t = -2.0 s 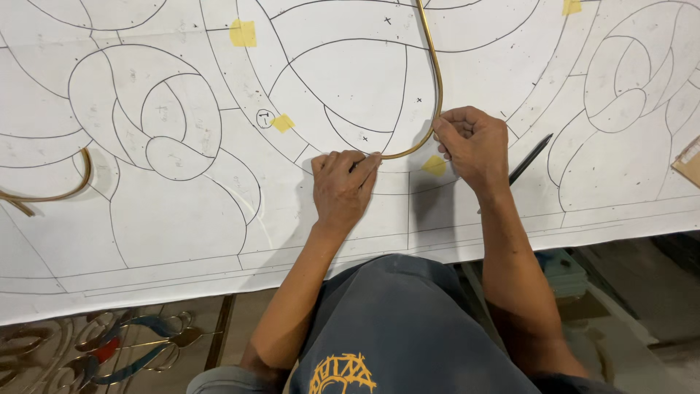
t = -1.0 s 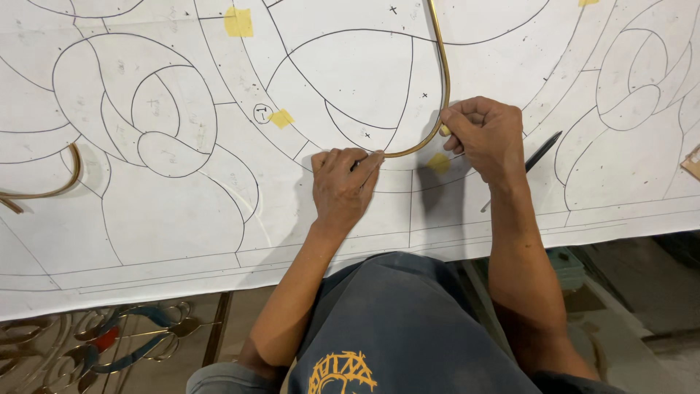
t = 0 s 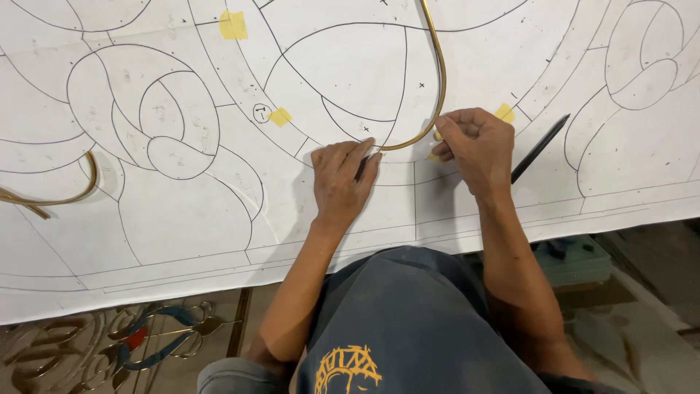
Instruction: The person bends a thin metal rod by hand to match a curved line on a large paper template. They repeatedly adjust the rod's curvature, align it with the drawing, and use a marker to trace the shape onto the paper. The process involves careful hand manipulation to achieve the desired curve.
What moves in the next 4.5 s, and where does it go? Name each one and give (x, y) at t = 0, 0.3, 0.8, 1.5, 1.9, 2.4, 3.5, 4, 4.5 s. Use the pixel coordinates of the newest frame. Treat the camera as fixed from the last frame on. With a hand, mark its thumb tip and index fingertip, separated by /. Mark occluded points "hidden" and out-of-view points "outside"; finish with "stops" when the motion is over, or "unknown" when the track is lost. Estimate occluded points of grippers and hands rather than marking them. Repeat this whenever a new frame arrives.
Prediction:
thin curved brass rod: (441, 63) (440, 61) (442, 62) (446, 65) (450, 70) (429, 76) (429, 83) (428, 85) (444, 71)
left hand: (379, 153)/(373, 140) (384, 151)/(381, 143) (383, 150)/(383, 146) (399, 131)/(397, 116) (435, 97)/(437, 99) (433, 101)/(433, 83) (440, 90)/(415, 80) (437, 88)/(416, 81) (445, 91)/(463, 49)
right hand: (440, 119)/(444, 122) (437, 118)/(442, 124) (436, 119)/(440, 120) (428, 124)/(433, 128) (433, 125)/(435, 133) (439, 136)/(442, 134) (450, 121)/(444, 148) (451, 121)/(443, 147) (434, 136)/(432, 160)

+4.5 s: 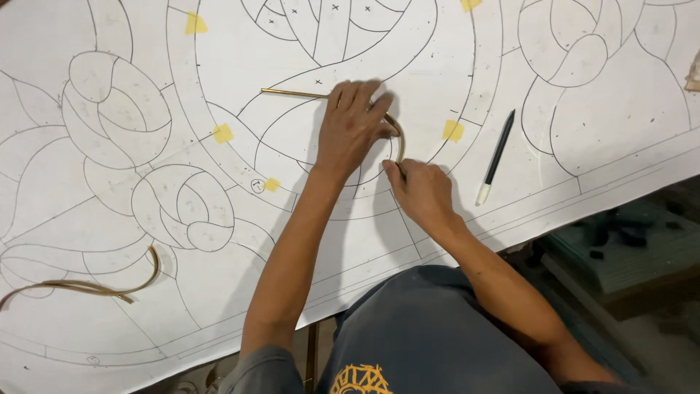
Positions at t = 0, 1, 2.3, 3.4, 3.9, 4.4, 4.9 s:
thin curved brass rod: (383, 114) (374, 109) (370, 109) (366, 112) (367, 113) (364, 113) (370, 116)
left hand: (393, 128)/(390, 94) (352, 213)/(345, 205) (420, 169)/(397, 188) (412, 173)/(395, 190) (411, 178)/(397, 190) (407, 180)/(392, 189) (403, 183)/(389, 189)
right hand: (393, 165)/(400, 185) (384, 161)/(388, 163) (362, 88)/(346, 96) (354, 101)/(344, 95) (360, 99)/(350, 96) (359, 99)/(347, 95) (389, 124)/(361, 116)

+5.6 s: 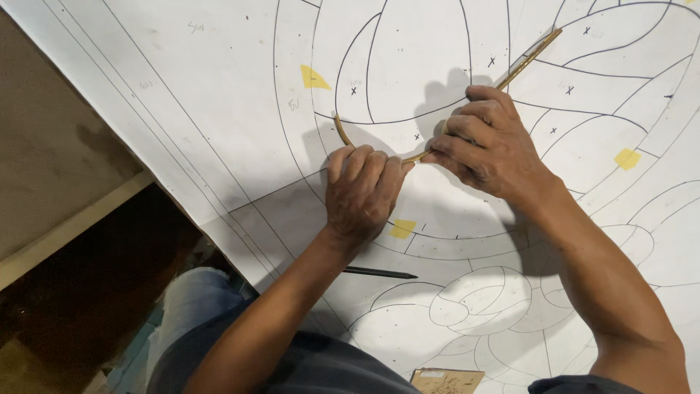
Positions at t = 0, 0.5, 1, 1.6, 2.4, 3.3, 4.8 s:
thin curved brass rod: (440, 146) (440, 147) (451, 140) (453, 146) (454, 141) (453, 146) (452, 147)
left hand: (409, 163)/(393, 168) (408, 163)/(397, 163) (353, 163)/(347, 139) (352, 168)/(350, 143) (345, 165)/(352, 143) stops
right hand: (420, 157)/(434, 139) (418, 156)/(432, 143) (456, 148)/(461, 115) (461, 145)/(462, 127) (461, 143)/(465, 124) (428, 164)/(431, 145) (427, 157)/(422, 156)

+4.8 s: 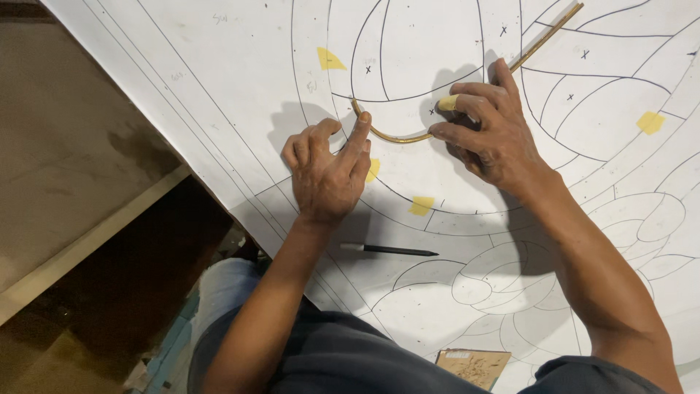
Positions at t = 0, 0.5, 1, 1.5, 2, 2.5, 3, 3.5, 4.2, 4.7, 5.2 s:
thin curved brass rod: (465, 118) (464, 116) (464, 115) (466, 117) (465, 152) (480, 183) (478, 177) (467, 108) stops
left hand: (362, 141)/(368, 118) (362, 142)/(368, 117) (363, 142)/(368, 117) (362, 145)/(360, 117) (346, 135)/(375, 150) (344, 141)/(368, 165) (346, 144)/(372, 167) (362, 158)/(359, 143) (368, 161)/(356, 167) (369, 161)/(355, 172) (371, 162)/(358, 166)
right hand: (440, 129)/(436, 129) (441, 129)/(436, 127) (442, 132)/(436, 129) (444, 132)/(434, 129) (465, 154)/(442, 157) (444, 188)/(445, 192) (445, 186)/(449, 187) (448, 123)/(441, 117) (445, 128)/(431, 125) stops

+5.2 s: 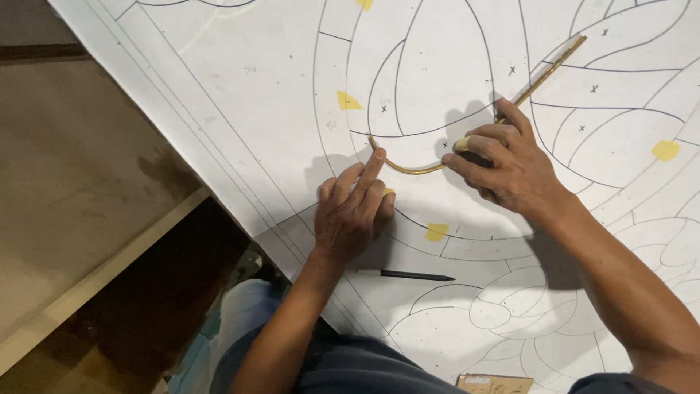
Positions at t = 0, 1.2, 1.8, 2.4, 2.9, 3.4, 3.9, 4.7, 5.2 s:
thin curved brass rod: (479, 140) (485, 136) (489, 136) (491, 133) (489, 131) (491, 130) (488, 139) stops
left hand: (388, 192)/(376, 195) (398, 191)/(405, 168) (398, 192)/(405, 167) (470, 159)/(465, 148) (454, 167)/(460, 145) (465, 162)/(458, 152) (487, 139)/(460, 158) (488, 140)/(459, 161) (399, 166)/(389, 148)
right hand: (460, 159)/(447, 155) (497, 120)/(505, 105) (499, 122)/(510, 113) (503, 126)/(510, 111) (503, 119)/(510, 105) (504, 123)/(515, 107) stops

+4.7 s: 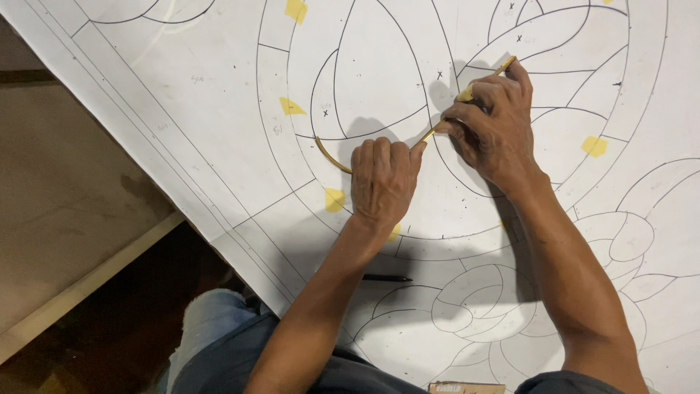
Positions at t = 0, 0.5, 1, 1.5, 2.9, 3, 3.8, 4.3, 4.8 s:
left hand: (423, 143)/(398, 163) (343, 170)/(331, 152) (335, 171)/(335, 157) (334, 164)/(332, 157) (332, 167)/(333, 160) (332, 166)/(332, 160) (335, 167)/(335, 162) stops
right hand: (438, 126)/(448, 111) (437, 125)/(445, 108) (431, 126)/(440, 111) (430, 129)/(438, 113) (431, 138)/(440, 123) (431, 138)/(441, 122) (433, 131)/(441, 110) stops

